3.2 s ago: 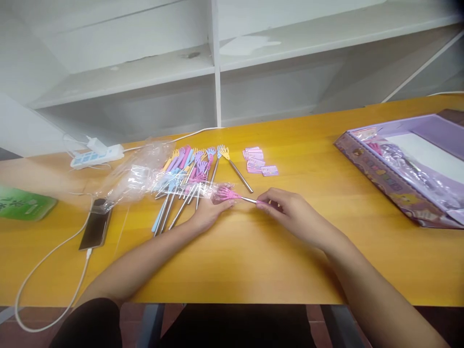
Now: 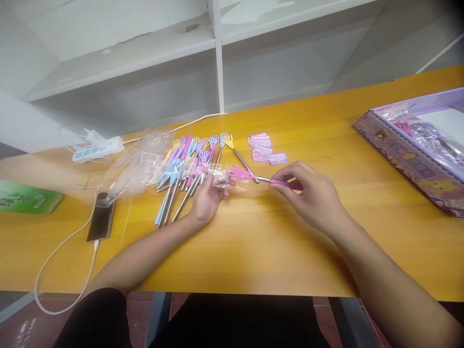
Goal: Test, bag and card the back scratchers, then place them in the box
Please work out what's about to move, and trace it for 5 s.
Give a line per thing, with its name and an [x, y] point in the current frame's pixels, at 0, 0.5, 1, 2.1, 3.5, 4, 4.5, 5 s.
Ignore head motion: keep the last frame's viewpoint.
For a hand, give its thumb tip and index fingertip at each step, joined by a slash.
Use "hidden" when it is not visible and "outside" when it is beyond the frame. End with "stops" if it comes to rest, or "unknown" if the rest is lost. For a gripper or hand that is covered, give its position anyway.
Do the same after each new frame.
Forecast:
pink back scratcher: [264, 180] [259, 187] [258, 186] [253, 195] [226, 185] [210, 194] [209, 190] [210, 183]
clear plastic bag: [198, 174] [194, 176] [189, 182] [191, 191] [196, 178] [201, 187] [205, 187] [205, 181]
left hand: [212, 169]/[225, 181] [212, 169]/[231, 177] [236, 190]/[239, 199] [242, 205]/[235, 187] [233, 189]/[230, 180] [252, 222]/[250, 203] [242, 204]/[246, 193] [239, 196]/[236, 193]
right hand: [272, 182]/[274, 184] [267, 189]/[269, 191] [267, 189]/[269, 191] [261, 196]/[264, 197] [271, 197]/[261, 197] [253, 211]/[254, 212] [247, 212]/[240, 193] [258, 212]/[252, 214]

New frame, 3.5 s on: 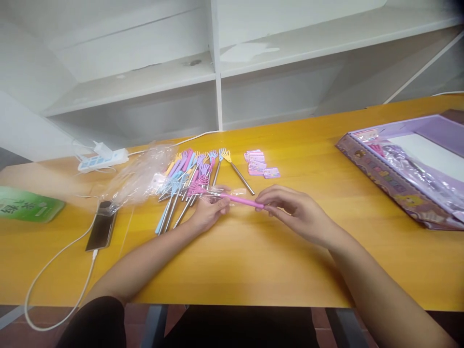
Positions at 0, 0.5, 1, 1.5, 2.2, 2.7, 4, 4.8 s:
pink back scratcher: [225, 196] [211, 204] [210, 201] [211, 195] [217, 195] [219, 197] [230, 201] [253, 219]
clear plastic bag: [198, 189] [202, 198] [207, 198] [207, 193] [213, 190] [214, 192] [226, 194] [251, 213]
left hand: [232, 201]/[229, 192] [249, 231]/[248, 214] [240, 214]/[244, 204] [237, 207]/[234, 204] [234, 200]/[243, 214] [236, 208]/[245, 220] [252, 233]/[247, 227] [236, 208]/[232, 200]
right hand: [266, 208]/[257, 208] [250, 221]/[250, 221] [245, 222]/[238, 204] [254, 222]/[249, 223] [246, 220]/[245, 222] [244, 220]/[247, 218] [242, 221]/[245, 236] [242, 218]/[247, 220]

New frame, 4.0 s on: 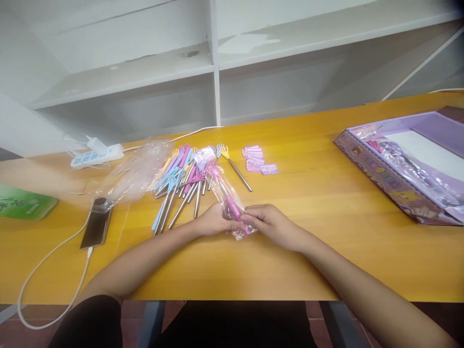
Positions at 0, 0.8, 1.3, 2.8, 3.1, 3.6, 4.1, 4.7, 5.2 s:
pink back scratcher: [227, 197] [250, 215] [245, 244] [252, 276] [251, 271] [250, 271] [249, 265] stops
clear plastic bag: [223, 190] [248, 209] [243, 241] [251, 269] [250, 266] [249, 265] [248, 260] stops
small pink label card: [269, 169] [269, 169] [269, 169] [269, 169] [269, 169] [269, 169] [268, 169] [246, 192] [243, 197]
left hand: [248, 230]/[244, 223] [233, 204]/[229, 196] [232, 197]/[233, 188] [242, 213]/[242, 206] [240, 211]/[240, 201] [239, 211]/[249, 208] [238, 212]/[247, 196] [226, 192]/[243, 195] [224, 190]/[242, 193]
right hand: [239, 217]/[242, 232] [239, 214]/[244, 216] [244, 203]/[245, 191] [238, 216]/[245, 216] [240, 207]/[244, 210] [253, 189]/[251, 188] [268, 172]/[266, 164] [254, 193]/[255, 194] [249, 198]/[246, 188]

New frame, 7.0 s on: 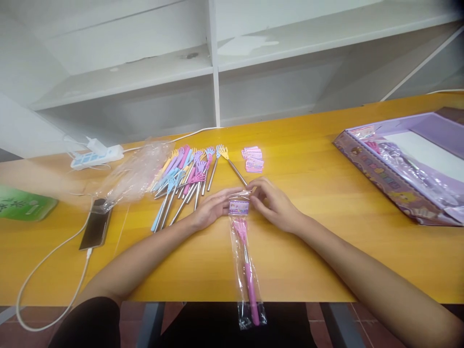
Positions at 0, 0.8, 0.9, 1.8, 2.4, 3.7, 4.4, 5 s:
pink back scratcher: [248, 266] [246, 271] [246, 271] [246, 260] [247, 271] [249, 270] [251, 240] [347, 191]
clear plastic bag: [246, 260] [246, 266] [245, 266] [246, 256] [246, 266] [248, 266] [249, 237] [343, 186]
small pink label card: [239, 207] [240, 212] [240, 212] [241, 204] [239, 212] [242, 210] [233, 189] hidden
left hand: [228, 196]/[244, 190] [239, 210]/[240, 194] [239, 209]/[237, 198] [238, 206]/[236, 206] [239, 207]/[238, 197] [239, 213]/[237, 203] [230, 193]/[226, 190] [234, 202]/[237, 216]
right hand: [252, 198]/[245, 191] [246, 202]/[242, 195] [243, 213]/[241, 200] [247, 202]/[245, 205] [249, 204]/[248, 203] [245, 216]/[250, 218] [241, 219]/[243, 220] unknown

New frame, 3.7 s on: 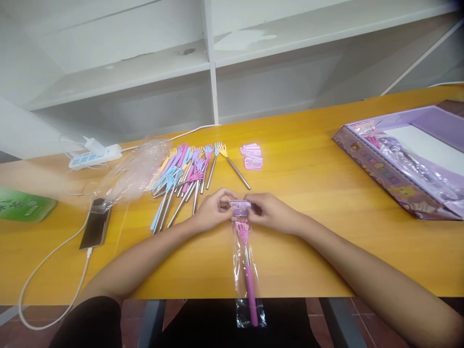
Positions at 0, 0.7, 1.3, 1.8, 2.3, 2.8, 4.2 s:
pink back scratcher: [248, 268] [249, 238] [346, 187] [398, 160] [413, 157] hidden hidden
clear plastic bag: [246, 263] [248, 234] [342, 182] [392, 154] [409, 155] hidden hidden
small pink label card: [241, 208] [231, 186] hidden hidden hidden hidden hidden
yellow-headed metal back scratcher: [234, 166] [234, 166] [234, 166] [234, 166] [234, 166] [232, 168] [249, 147]
left hand: [238, 211]/[236, 201] [229, 191]/[225, 188] [233, 200]/[236, 214] [236, 206]/[236, 218] [234, 219]/[234, 222] [232, 207]/[230, 213] [174, 152]/[172, 152]

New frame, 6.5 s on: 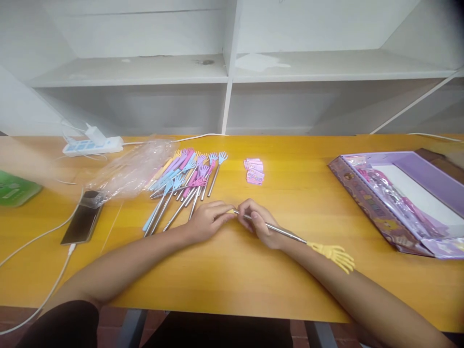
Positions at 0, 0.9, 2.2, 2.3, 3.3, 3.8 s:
yellow-headed metal back scratcher: [291, 236] [262, 190] [248, 206] [249, 212] [252, 210] [246, 222]
yellow handle grip: [226, 212] [214, 200] [202, 201] [205, 205] [209, 210] [210, 217]
left hand: [233, 216]/[236, 215] [224, 201]/[223, 201] [208, 194]/[195, 202] [212, 198]/[199, 206] [206, 191]/[212, 203] [212, 201]/[215, 212]
right hand: [253, 210]/[244, 217] [261, 193]/[264, 200] [256, 200]/[261, 213] [252, 203]/[258, 216] [252, 203]/[255, 212] [248, 213]/[250, 224]

